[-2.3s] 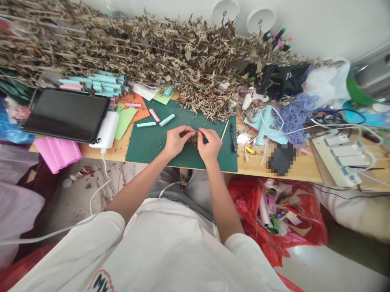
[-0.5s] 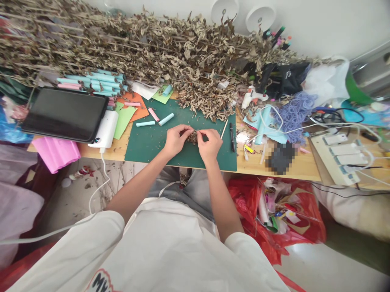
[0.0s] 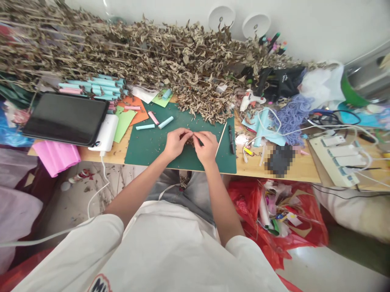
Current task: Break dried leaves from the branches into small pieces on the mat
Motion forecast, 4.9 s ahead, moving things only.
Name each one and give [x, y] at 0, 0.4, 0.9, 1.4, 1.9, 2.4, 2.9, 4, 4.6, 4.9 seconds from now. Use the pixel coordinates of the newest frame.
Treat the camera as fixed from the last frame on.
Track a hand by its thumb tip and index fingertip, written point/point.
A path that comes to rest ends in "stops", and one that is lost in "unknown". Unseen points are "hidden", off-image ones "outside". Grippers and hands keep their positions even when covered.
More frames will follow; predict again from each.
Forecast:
small dried leaf sprig: hidden hidden hidden hidden hidden hidden [221, 88] [194, 125] [193, 127] [194, 130]
left hand: [192, 133]/[193, 135] [190, 131]/[191, 136] [191, 116]/[196, 116] [193, 102]/[194, 102] [197, 99]/[199, 101] [220, 98]/[219, 101] [221, 88]/[220, 92] [195, 128]/[197, 127] [196, 132]/[198, 133] [194, 131]/[193, 138]
right hand: [195, 136]/[192, 134] [198, 136]/[195, 137] [198, 134]/[197, 136] [198, 135]/[196, 136] [197, 135]/[195, 136] [197, 135]/[195, 136] [197, 134]/[195, 136] [198, 126]/[197, 122] [197, 129]/[195, 127] [198, 126]/[197, 126]

